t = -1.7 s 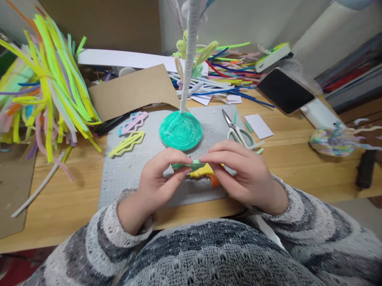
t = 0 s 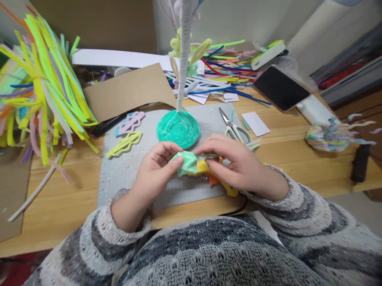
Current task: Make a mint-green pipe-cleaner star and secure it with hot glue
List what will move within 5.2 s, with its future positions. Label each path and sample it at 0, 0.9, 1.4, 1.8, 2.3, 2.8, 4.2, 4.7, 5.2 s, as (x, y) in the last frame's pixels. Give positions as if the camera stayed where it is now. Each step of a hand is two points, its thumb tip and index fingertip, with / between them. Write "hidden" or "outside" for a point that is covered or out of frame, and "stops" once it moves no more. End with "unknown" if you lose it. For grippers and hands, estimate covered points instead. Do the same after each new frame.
mint-green pipe-cleaner star: (186, 163) (188, 166) (188, 166) (188, 166) (184, 159) (186, 156) (183, 156) (186, 157) (186, 158)
left hand: (187, 158)/(181, 153) (190, 161)/(185, 157) (190, 161)/(185, 157) (190, 161)/(185, 157) (182, 156)/(176, 151) (179, 156)/(172, 149) (186, 164)/(188, 148) (189, 166)/(190, 151) (189, 166)/(189, 150)
right hand: (210, 161)/(195, 159) (211, 161)/(199, 164) (212, 163)/(192, 162) (210, 161)/(192, 162) (225, 165)/(220, 167) (191, 167)/(187, 163) (210, 165)/(204, 162) (208, 154)/(201, 155) (208, 154)/(201, 155)

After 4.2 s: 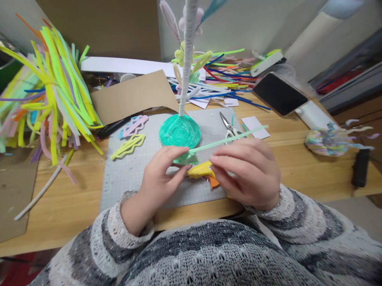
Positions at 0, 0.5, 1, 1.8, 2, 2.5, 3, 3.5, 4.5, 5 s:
mint-green pipe-cleaner star: (186, 158) (188, 160) (188, 160) (189, 160) (189, 160) (189, 162) (188, 159) (187, 157) (186, 159) (198, 180)
left hand: (188, 166)/(191, 151) (191, 168)/(192, 154) (191, 168)/(191, 153) (190, 170)/(191, 153) (190, 170)/(191, 154) (192, 169)/(194, 156) (192, 168)/(190, 153) (191, 165)/(185, 150) (193, 171)/(184, 152) (186, 169)/(187, 163)
right hand: (211, 167)/(205, 164) (209, 157)/(202, 158) (209, 157)/(203, 158) (207, 161)/(200, 160) (207, 161)/(200, 160) (208, 162)/(199, 162) (207, 161)/(199, 159) (207, 159)/(197, 157) (196, 166)/(192, 160) (206, 171)/(199, 164)

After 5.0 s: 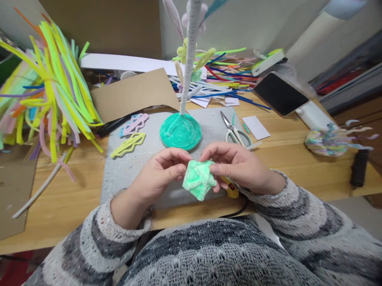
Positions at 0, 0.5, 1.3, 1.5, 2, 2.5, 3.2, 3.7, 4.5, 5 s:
mint-green pipe-cleaner star: (199, 179) (209, 183) (212, 183) (212, 183) (210, 183) (211, 180) (206, 172) (203, 174) (213, 178) (236, 232)
left hand: (188, 167)/(188, 161) (196, 182)/(195, 167) (197, 184)/(198, 177) (196, 187)/(193, 171) (191, 172)/(178, 164) (198, 180)/(186, 168) (195, 167)/(188, 171) (183, 153)/(175, 159) (192, 168)/(192, 155) (174, 148)/(175, 154)
right hand: (207, 169)/(200, 162) (212, 171)/(204, 168) (210, 171)/(203, 167) (213, 172)/(203, 167) (211, 175)/(203, 167) (216, 169)/(207, 161) (214, 170)/(212, 160) (207, 198)/(205, 211) (215, 165)/(206, 151) (252, 239)/(249, 216)

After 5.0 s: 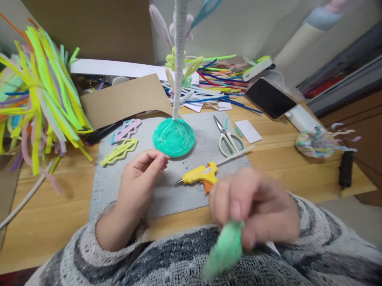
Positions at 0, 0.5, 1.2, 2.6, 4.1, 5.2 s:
mint-green pipe-cleaner star: (226, 249) (238, 273) (202, 184) (202, 179) (198, 171) (192, 183)
left hand: (166, 156)/(167, 161) (162, 157)/(167, 166) (186, 181)/(189, 176) (188, 183)/(190, 179) (180, 173)/(180, 160) (190, 196)/(183, 178)
right hand: (243, 255)/(238, 231) outside (203, 173)/(196, 157) (204, 182)/(194, 156) (202, 172)/(197, 149) (201, 197)/(200, 202)

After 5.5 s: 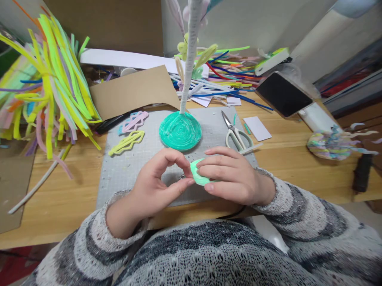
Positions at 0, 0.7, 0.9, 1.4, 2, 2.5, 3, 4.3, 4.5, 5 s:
mint-green pipe-cleaner star: (201, 172) (202, 173) (203, 174) (203, 172) (204, 178) (209, 172) hidden (205, 167) stops
left hand: (193, 182)/(186, 170) (184, 170)/(189, 173) (192, 180)/(189, 174) (191, 175)/(187, 178) (184, 174)/(181, 180) (193, 181)/(194, 171) (182, 162)/(178, 166) (187, 167)/(191, 165) (185, 165)/(187, 166) (174, 166)/(174, 177)
right hand: (205, 187)/(203, 193) (210, 191)/(211, 201) (210, 194)/(210, 202) (205, 192)/(207, 198) (214, 201)/(217, 208) (220, 190)/(215, 198) unknown

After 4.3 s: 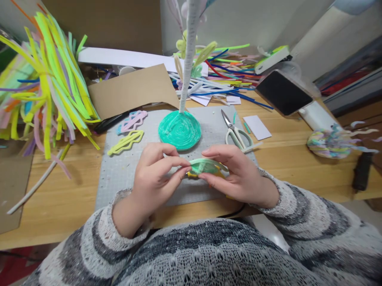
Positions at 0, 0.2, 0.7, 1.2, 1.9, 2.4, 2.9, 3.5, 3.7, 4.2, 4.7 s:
mint-green pipe-cleaner star: (205, 166) (203, 166) (203, 165) (205, 164) (202, 166) (204, 162) (202, 164) (204, 168) (203, 164) (207, 160) (186, 146)
left hand: (186, 166)/(190, 164) (185, 165)/(186, 166) (174, 166)/(174, 176) (187, 167)/(191, 164) (181, 164)/(182, 169) (185, 167)/(185, 171) (188, 169)/(186, 170) (185, 166)/(187, 170) (185, 170)/(187, 175) (170, 150)/(164, 134) (181, 154)/(175, 152)
right hand: (204, 176)/(201, 156) (204, 177)/(200, 157) (205, 174)/(209, 146) (205, 175)/(208, 149) (203, 177)/(205, 149) (203, 170)/(207, 144) (204, 175)/(206, 152) (201, 180)/(201, 159) (203, 175)/(208, 151) (212, 162)/(212, 134) unknown

